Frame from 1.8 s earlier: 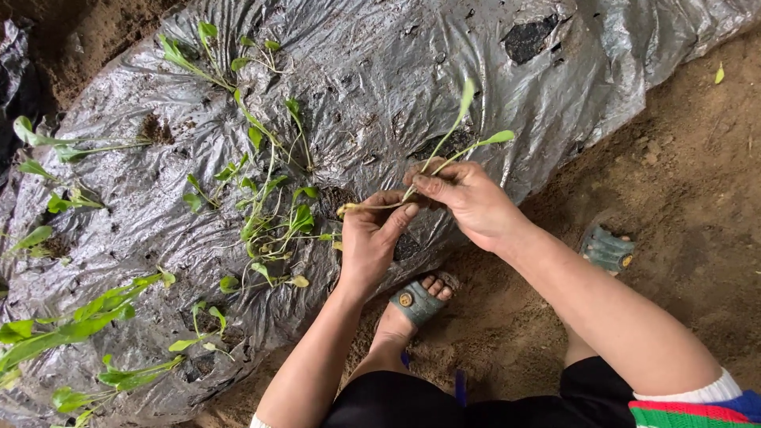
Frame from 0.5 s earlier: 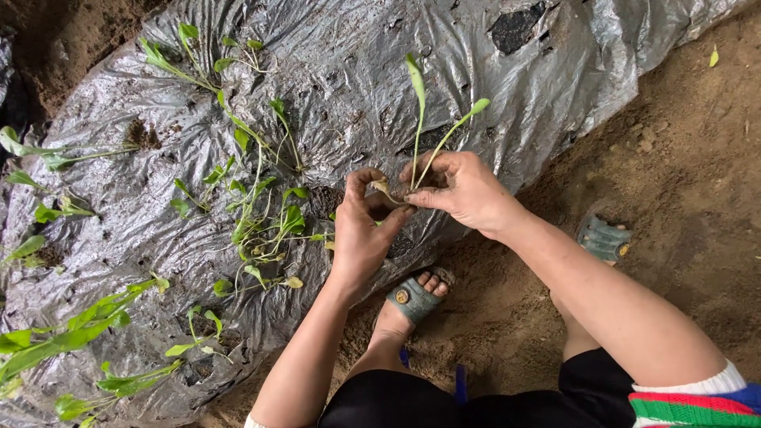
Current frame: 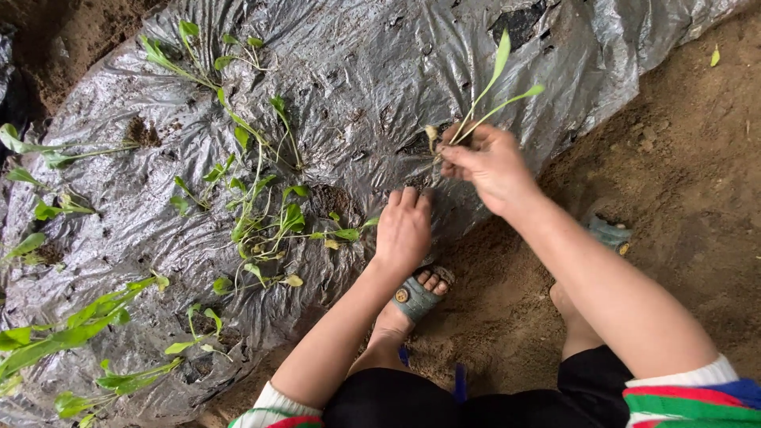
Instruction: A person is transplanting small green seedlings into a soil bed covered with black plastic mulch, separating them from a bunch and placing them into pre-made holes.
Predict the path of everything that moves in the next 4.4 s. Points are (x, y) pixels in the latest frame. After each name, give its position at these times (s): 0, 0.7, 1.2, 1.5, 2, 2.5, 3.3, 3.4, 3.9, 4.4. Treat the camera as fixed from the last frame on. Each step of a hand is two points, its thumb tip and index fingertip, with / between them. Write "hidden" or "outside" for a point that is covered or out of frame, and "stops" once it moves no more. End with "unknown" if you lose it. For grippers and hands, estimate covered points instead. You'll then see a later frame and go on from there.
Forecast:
green seedling with two long leaves: (473, 117) (449, 122) (453, 124) (455, 124) (456, 152) (446, 165) (447, 188) (448, 195) (445, 199) (412, 159)
left hand: (421, 213)/(426, 196) (421, 209)/(423, 198) (421, 208)/(424, 199) (421, 212)/(425, 204) (420, 226)/(425, 208) (422, 227)/(426, 212) (418, 225)/(426, 208) (418, 221)/(424, 202) (419, 210)/(422, 192) (418, 201)/(415, 185)
right hand: (445, 152)/(445, 137) (429, 156)/(435, 143) (419, 154)/(426, 141) (417, 155)/(424, 143) (435, 186)/(434, 171) (435, 198)/(431, 188) (438, 194)/(434, 187) (438, 199)/(432, 191) (435, 204)/(425, 188) (437, 203)/(435, 197)

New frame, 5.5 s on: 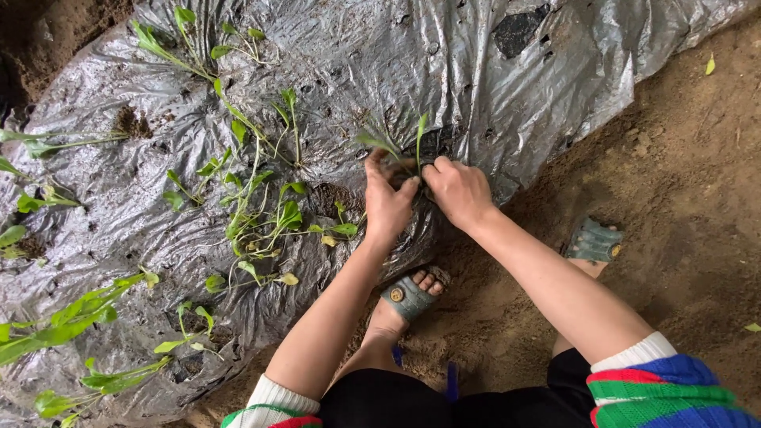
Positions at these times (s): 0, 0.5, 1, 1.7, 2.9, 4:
green seedling with two long leaves: (408, 155) (409, 172) (412, 199) stops
green seedling with one long leaf and small leaves: hidden hidden hidden hidden (243, 227) (193, 216)
left hand: (418, 181)/(385, 149) (422, 185)/(420, 178) (420, 195)/(426, 189) (419, 200)/(426, 197) (245, 251)/(241, 242) (207, 261)/(177, 245)
right hand: (438, 178)/(436, 183) (432, 176)/(432, 176) (439, 188)/(441, 190) (430, 189)/(444, 192) (461, 201)/(469, 199) (456, 199)/(457, 193)

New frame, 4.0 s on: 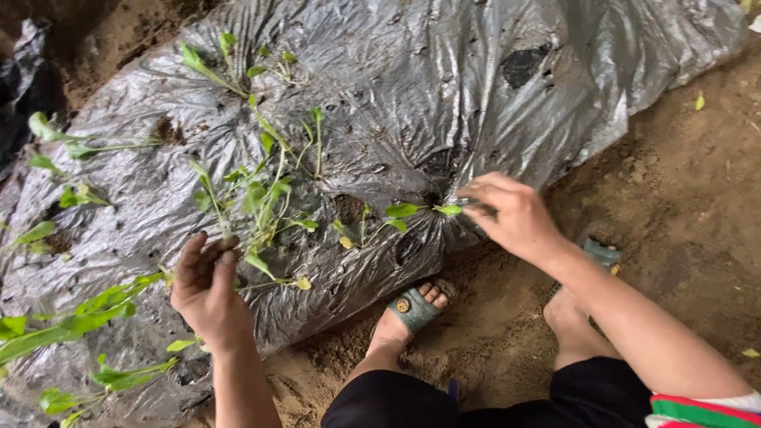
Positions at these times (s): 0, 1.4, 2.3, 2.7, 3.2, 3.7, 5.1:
green seedling with one long leaf and small leaves: (219, 214) (395, 140) (485, 80) stops
left hand: (229, 256)/(204, 239) (386, 178)/(385, 148) (385, 171)/(396, 152) (387, 175)/(396, 166) (387, 175)/(396, 170) (387, 171)/(395, 165) (391, 173)/(401, 155)
right hand: (463, 209)/(464, 204) (417, 165)/(418, 145) (394, 137)/(397, 116) (403, 126)/(399, 110) (400, 101)/(405, 116) (396, 113)/(401, 107) (411, 128)/(398, 107)

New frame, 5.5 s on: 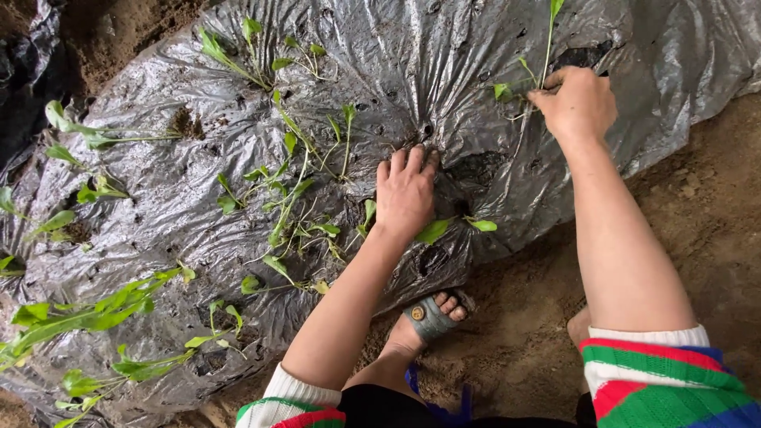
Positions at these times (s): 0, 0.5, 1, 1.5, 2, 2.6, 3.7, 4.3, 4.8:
green seedling with one long leaf and small leaves: (539, 78) (520, 79) (452, 126) (469, 134) (467, 111) (453, 120) (457, 122) (491, 64) (451, 98)
left hand: (415, 184)/(435, 153) (421, 181)/(436, 152) (436, 159)/(433, 155) (437, 157)/(434, 153) (409, 157)/(404, 137) (408, 148)/(404, 147) (423, 164)/(426, 164) (404, 156)/(397, 134) (405, 156)/(399, 135)
right hand: (528, 92)/(548, 87) (526, 100)/(535, 80) (438, 147)/(447, 140) (436, 149)/(443, 140) (434, 129)/(438, 118) (416, 138)/(425, 127) (441, 156)/(442, 147) (454, 86)/(458, 87) (435, 125)/(442, 119)

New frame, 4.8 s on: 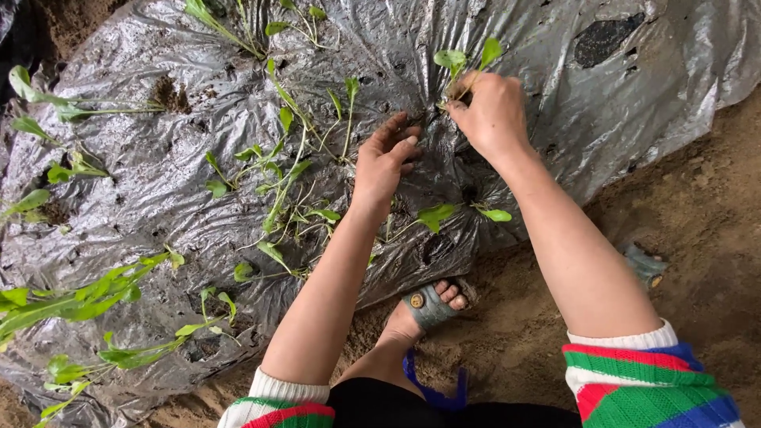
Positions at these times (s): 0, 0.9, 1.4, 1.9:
green seedling with one long leaf and small leaves: (464, 74) (437, 79) (423, 79) (418, 106)
right hand: (444, 104)/(452, 97) (439, 111)/(437, 110) (433, 74)/(441, 123) (438, 98)/(446, 108)

